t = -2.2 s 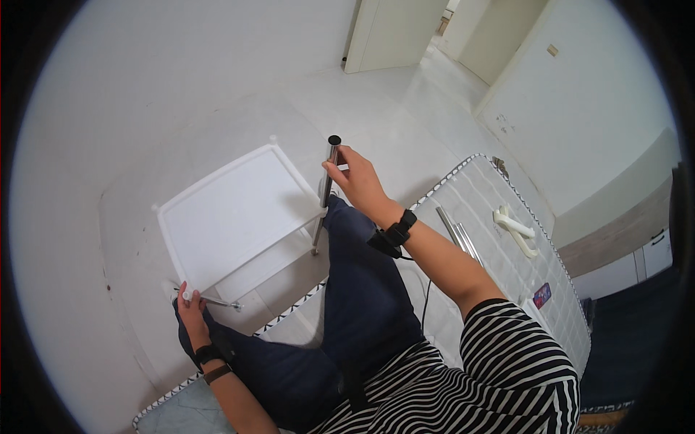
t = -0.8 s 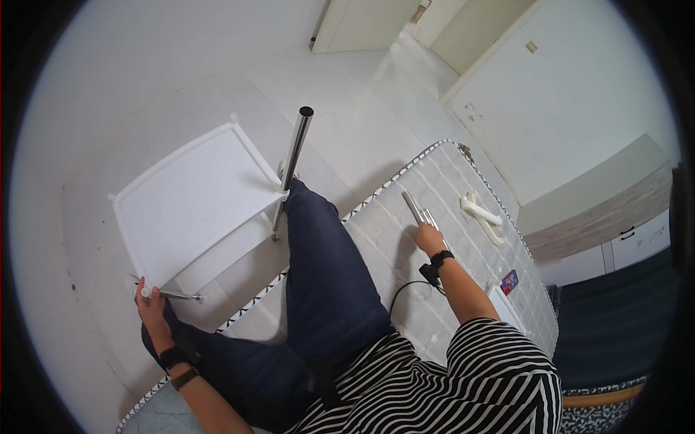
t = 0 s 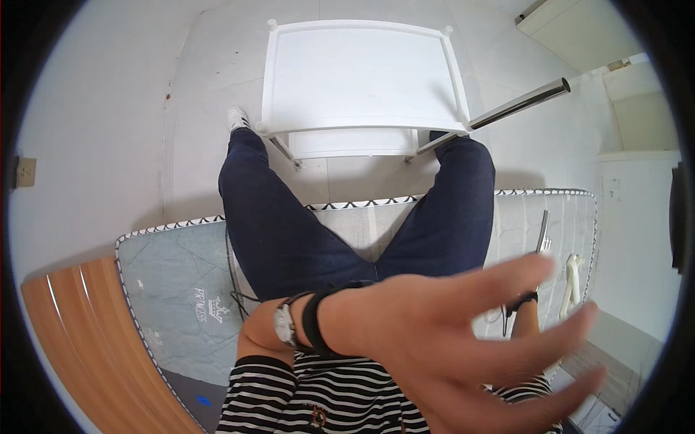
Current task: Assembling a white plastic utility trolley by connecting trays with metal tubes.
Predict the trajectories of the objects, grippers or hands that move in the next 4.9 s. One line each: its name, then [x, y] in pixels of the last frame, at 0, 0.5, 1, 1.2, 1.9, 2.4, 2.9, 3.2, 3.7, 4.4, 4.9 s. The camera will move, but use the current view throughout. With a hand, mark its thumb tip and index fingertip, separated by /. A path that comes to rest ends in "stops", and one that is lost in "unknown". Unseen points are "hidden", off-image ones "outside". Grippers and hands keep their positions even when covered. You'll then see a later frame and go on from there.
chrome metal tube: [541, 241] [540, 241] [542, 242] [534, 240] [539, 245] [542, 240] [538, 238] [545, 242] [541, 243] [436, 172] [202, 94]
left hand: [539, 334]/[562, 326] [536, 404]/[568, 391] outside outside [579, 318]/[604, 279] [588, 310]/[609, 266] [586, 328]/[606, 277] [582, 357]/[603, 313] [541, 388]/[574, 325] [405, 205]/[393, 170] [205, 114]/[192, 101]
right hand: [532, 261]/[540, 259] [530, 260]/[540, 258] [533, 262]/[543, 262] [526, 257]/[534, 258] [526, 257]/[539, 256] [531, 258]/[543, 258] [482, 270]/[501, 272] [522, 264]/[534, 264] [534, 259]/[539, 257] [443, 224]/[446, 197] [445, 180]/[439, 174]

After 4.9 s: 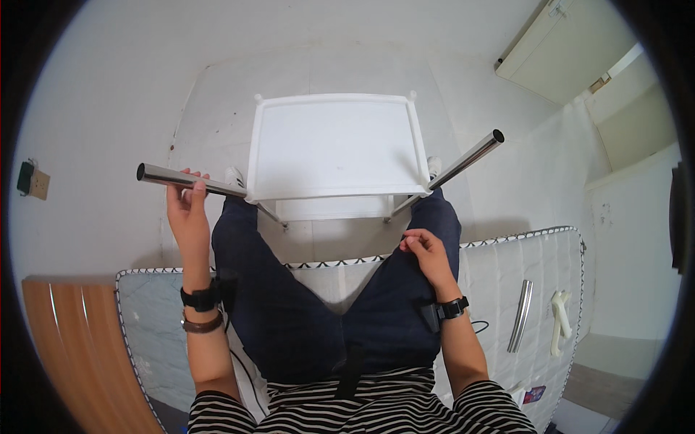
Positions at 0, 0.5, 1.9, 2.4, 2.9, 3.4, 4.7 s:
chrome metal tube: [192, 182] [209, 170] [209, 175] [215, 185] stops
chrome metal tube: [518, 316] [518, 316] [522, 297] [532, 236] [466, 81] [442, 60] [434, 60]
left hand: [199, 182]/[190, 169] [208, 171]/[198, 158] [217, 189]/[222, 182] [242, 198]/[241, 188] [247, 198]/[245, 185] [249, 204]/[247, 191] [257, 202]/[249, 184]
right hand: [408, 239]/[404, 234] [407, 238]/[401, 236] [520, 303]/[525, 300] [537, 228]/[542, 225] [485, 81]/[486, 77] [464, 56]/[465, 53] [441, 50]/[447, 50]

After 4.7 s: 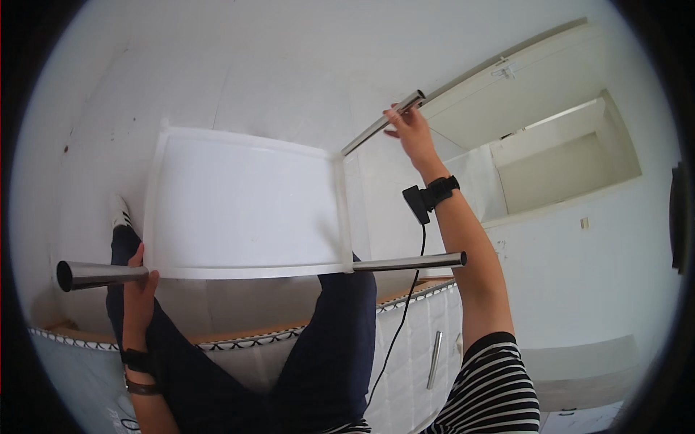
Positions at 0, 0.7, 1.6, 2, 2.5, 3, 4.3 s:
chrome metal tube: [434, 360] [441, 350] [358, 383] [163, 429] [59, 137] [124, 96] [146, 89]
left hand: [154, 272]/[144, 245] [150, 269]/[141, 242] [220, 392]/[209, 363] outside/[155, 414] [53, 132]/[54, 117] [123, 85]/[121, 79] [111, 106]/[110, 98]
right hand: [392, 111]/[394, 109] [430, 346]/[436, 346] [353, 374]/[355, 354] [254, 425]/[245, 406] [328, 323]/[327, 315] [329, 317]/[326, 314] [326, 314]/[324, 311]

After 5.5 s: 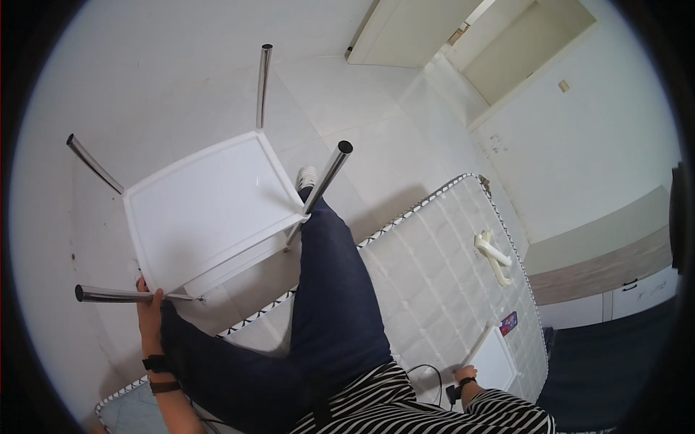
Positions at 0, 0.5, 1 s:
white plastic tray: [491, 362] [482, 325] [527, 265]
left hand: [161, 292]/[150, 277] [176, 331]/[169, 320] [251, 340]/[245, 316]
right hand: [456, 370]/[470, 370] [441, 316]/[445, 321] [479, 295]/[488, 266]

